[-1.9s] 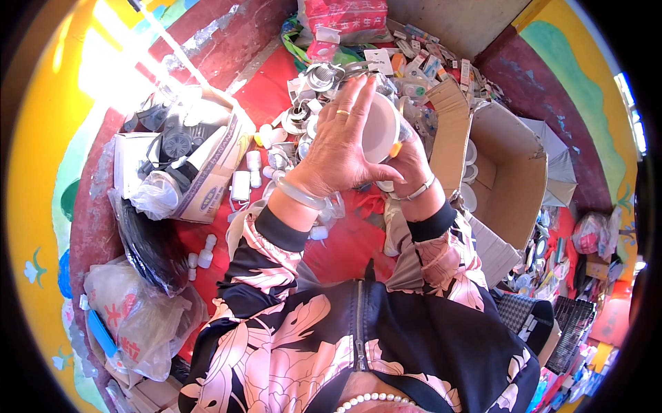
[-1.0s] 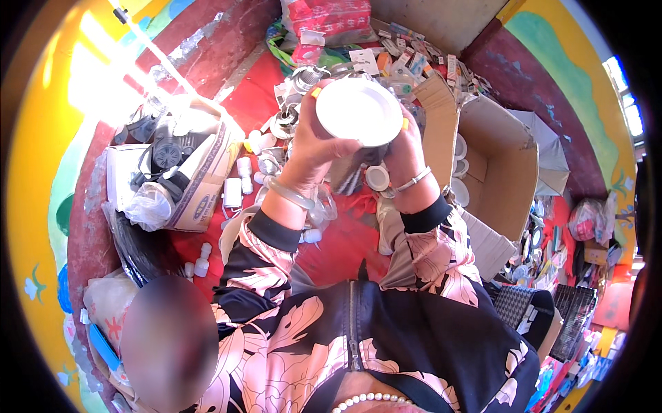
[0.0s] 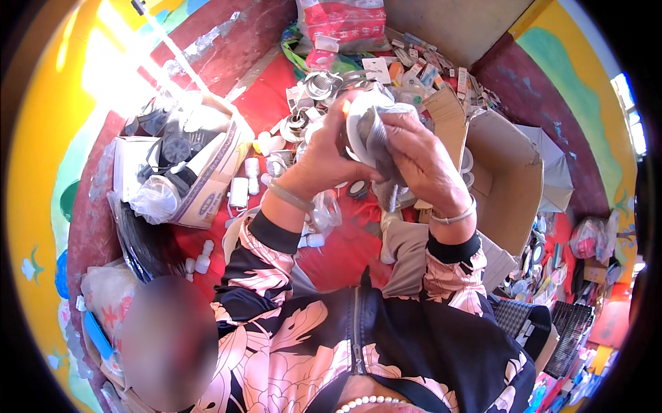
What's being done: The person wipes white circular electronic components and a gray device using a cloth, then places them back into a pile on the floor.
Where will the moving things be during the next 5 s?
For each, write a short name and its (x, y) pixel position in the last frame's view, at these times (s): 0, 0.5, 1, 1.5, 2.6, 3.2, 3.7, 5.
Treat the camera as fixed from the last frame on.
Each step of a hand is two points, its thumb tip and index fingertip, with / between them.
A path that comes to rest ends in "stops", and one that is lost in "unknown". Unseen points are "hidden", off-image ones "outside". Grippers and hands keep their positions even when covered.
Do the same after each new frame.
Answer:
white round downlight with orange clips: (361, 126) (358, 114) (332, 96) hidden (326, 94) (303, 90) (321, 99) (332, 100)
gray cloth: (385, 145) (386, 145) (427, 108) (349, 124) (356, 107) (399, 141) (363, 132) (361, 115)
left hand: (381, 176)/(356, 89) (375, 159)/(334, 79) (348, 136)/(305, 67) (384, 150)/(375, 100) (362, 138)/(314, 85) (258, 94)/(296, 81) (287, 98)/(317, 88) (299, 103)/(336, 97)
right hand: (396, 151)/(381, 137) (399, 154)/(384, 140) (466, 114)/(468, 86) (356, 138)/(347, 102) (369, 137)/(355, 107) (409, 120)/(399, 100) (380, 123)/(380, 92) (346, 139)/(364, 91)

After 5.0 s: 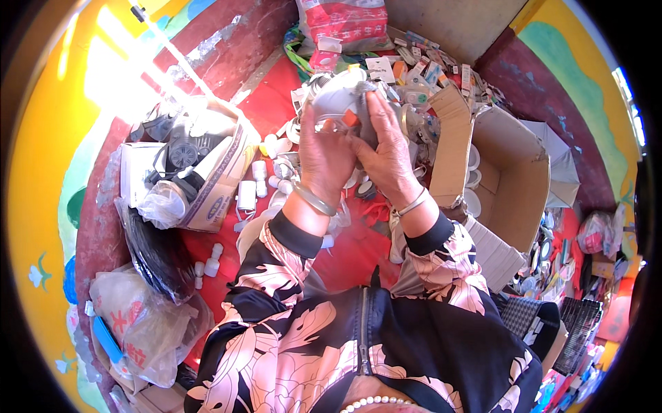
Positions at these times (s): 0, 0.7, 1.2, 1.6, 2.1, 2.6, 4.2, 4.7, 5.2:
white round downlight with orange clips: (338, 101) (369, 133) (337, 114) (349, 125) (358, 137) (317, 115) (315, 128) (335, 137) (360, 154)
gray cloth: (367, 116) (398, 154) (408, 135) (376, 133) (372, 144) (431, 113) (418, 171) (371, 177) (399, 178)
left hand: (305, 106)/(341, 99) (356, 116)/(374, 102) (298, 94)/(351, 93) (320, 96)/(368, 97) (335, 102)/(372, 105) (272, 98)/(339, 88) (263, 109)/(330, 85) (289, 113)/(346, 92) (324, 125)/(369, 115)
right hand: (354, 140)/(369, 92) (381, 145)/(385, 102) (434, 110)/(423, 85) (390, 133)/(377, 103) (381, 125)/(378, 104) (450, 99)/(442, 96) (376, 138)/(373, 109) (386, 145)/(368, 126) (403, 140)/(382, 126)

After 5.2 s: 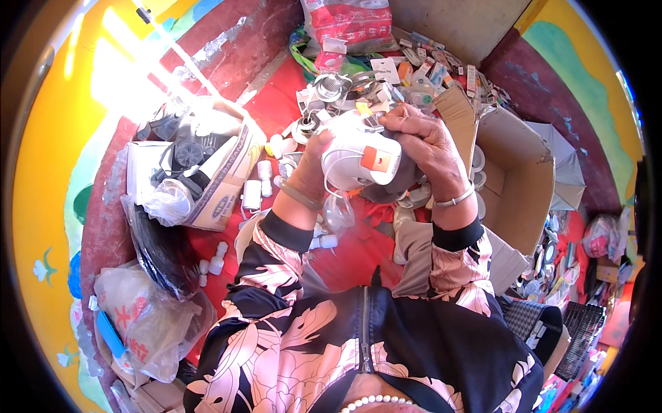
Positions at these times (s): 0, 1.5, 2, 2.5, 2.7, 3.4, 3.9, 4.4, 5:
white round downlight with orange clips: (359, 154) (357, 131) (357, 121) (368, 139) (376, 142) (353, 123) (365, 138) (348, 124) (361, 138)
gray cloth: (398, 178) (385, 174) (432, 135) (394, 139) (400, 140) (378, 128) (392, 153) (397, 127) (401, 157)
left hand: (323, 125)/(369, 115) (379, 158)/(347, 90) (363, 150)/(332, 84) (390, 177)/(363, 100) (394, 181)/(373, 103) (368, 146)/(343, 91) (384, 168)/(360, 100) (310, 110)/(342, 93) (327, 113)/(363, 105)
right hand: (402, 140)/(382, 126) (395, 149)/(371, 128) (471, 113)/(450, 79) (388, 138)/(388, 93) (394, 138)/(392, 101) (374, 127)/(372, 94) (406, 116)/(392, 107) (426, 101)/(411, 90) (418, 106)/(409, 96)

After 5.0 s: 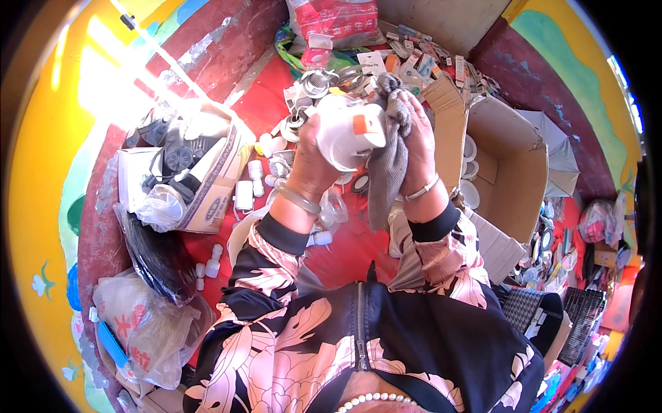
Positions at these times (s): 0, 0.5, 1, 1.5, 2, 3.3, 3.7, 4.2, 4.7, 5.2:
white round downlight with orange clips: (349, 132) (342, 130) (334, 119) (315, 105) (321, 123) (324, 123) (350, 150) (362, 147) (364, 129) (363, 127)
gray cloth: (390, 150) (376, 117) (402, 129) (391, 103) (361, 127) (366, 132) (396, 144) (398, 119) (388, 131) (395, 144)
left hand: (312, 109)/(350, 99) (301, 103)/(354, 96) (291, 99)/(347, 92) (274, 99)/(325, 87) (280, 101)/(332, 86) (278, 105)/(332, 92) (319, 121)/(363, 110) (340, 131)/(366, 112) (377, 157)/(363, 100) (375, 156)/(361, 103)
right hand: (406, 98)/(396, 88) (382, 114)/(376, 85) (433, 94)/(420, 89) (398, 103)/(404, 79) (376, 137)/(358, 125) (376, 138)/(361, 122) (394, 138)/(376, 117) (398, 115)/(397, 96) (395, 135)/(385, 117) (395, 149)/(383, 126)

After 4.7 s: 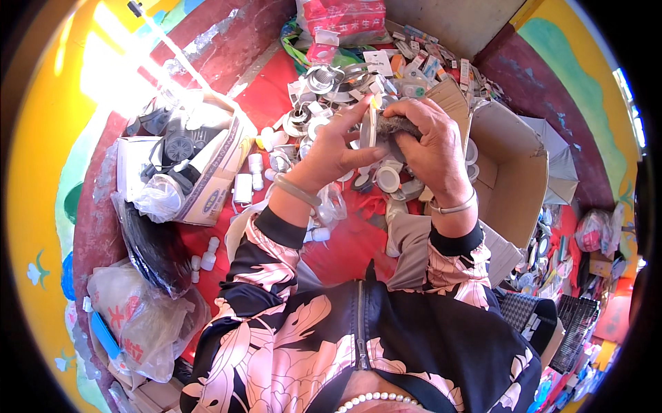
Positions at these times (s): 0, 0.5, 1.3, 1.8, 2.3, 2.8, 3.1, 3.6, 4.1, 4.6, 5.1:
white round downlight with orange clips: (370, 126) (370, 124) (323, 98) (337, 95) (336, 98) (317, 103) (326, 109) (345, 133) (362, 151) (344, 123) (334, 106)
gray cloth: (396, 129) (402, 143) (380, 157) (358, 146) (368, 142) (389, 125) (371, 151) (398, 132) (403, 126) (389, 132) (372, 128)
left hand: (383, 155)/(370, 98) (381, 154)/(368, 100) (283, 95)/(309, 68) (327, 108)/(316, 72) (326, 107)/(309, 71) (272, 91)/(326, 75) (285, 95)/(331, 83) (294, 98)/(362, 93) (329, 117)/(374, 106) (302, 95)/(350, 90) (297, 96)/(340, 100)
right hand: (402, 133)/(393, 115) (401, 147)/(391, 124) (378, 146)/(372, 125) (361, 137)/(364, 114) (371, 139)/(368, 123) (393, 125)/(389, 106) (371, 150)/(361, 131) (394, 132)/(388, 112) (392, 121)/(393, 102) (389, 134)/(380, 118) (367, 135)/(367, 114)

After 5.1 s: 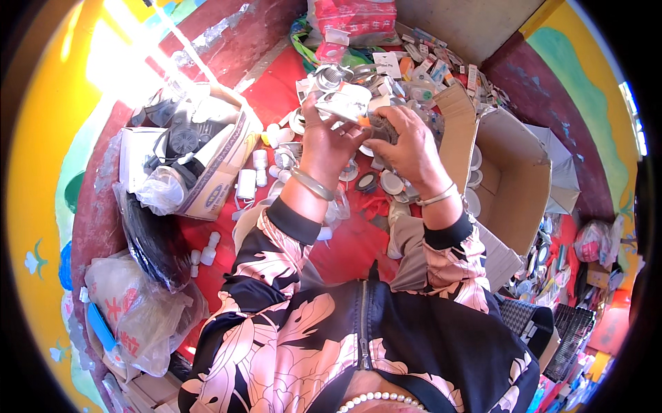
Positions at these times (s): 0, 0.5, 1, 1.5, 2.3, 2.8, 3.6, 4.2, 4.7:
white round downlight with orange clips: (345, 105) (375, 92) (362, 100) (358, 105) (366, 110) (358, 105) (364, 106) (358, 121) (351, 127)
gray cloth: (383, 129) (394, 167) (427, 152) (385, 102) (404, 106) (383, 117) (385, 131) (391, 114) (355, 103)
left hand: (309, 94)/(351, 100) (313, 86)/(356, 81) (321, 91)/(355, 75) (360, 108)/(368, 91) (370, 118)/(368, 89) (328, 95)/(356, 78) (339, 94)/(374, 88) (341, 107)/(365, 95) (364, 131)/(355, 103)
right hand: (378, 136)/(379, 115) (407, 108)/(402, 104) (428, 111)/(420, 104) (392, 100)/(394, 72) (435, 87)/(433, 60) (393, 108)/(385, 86) (407, 100)/(408, 82) (417, 100)/(414, 81) (356, 127)/(356, 98)

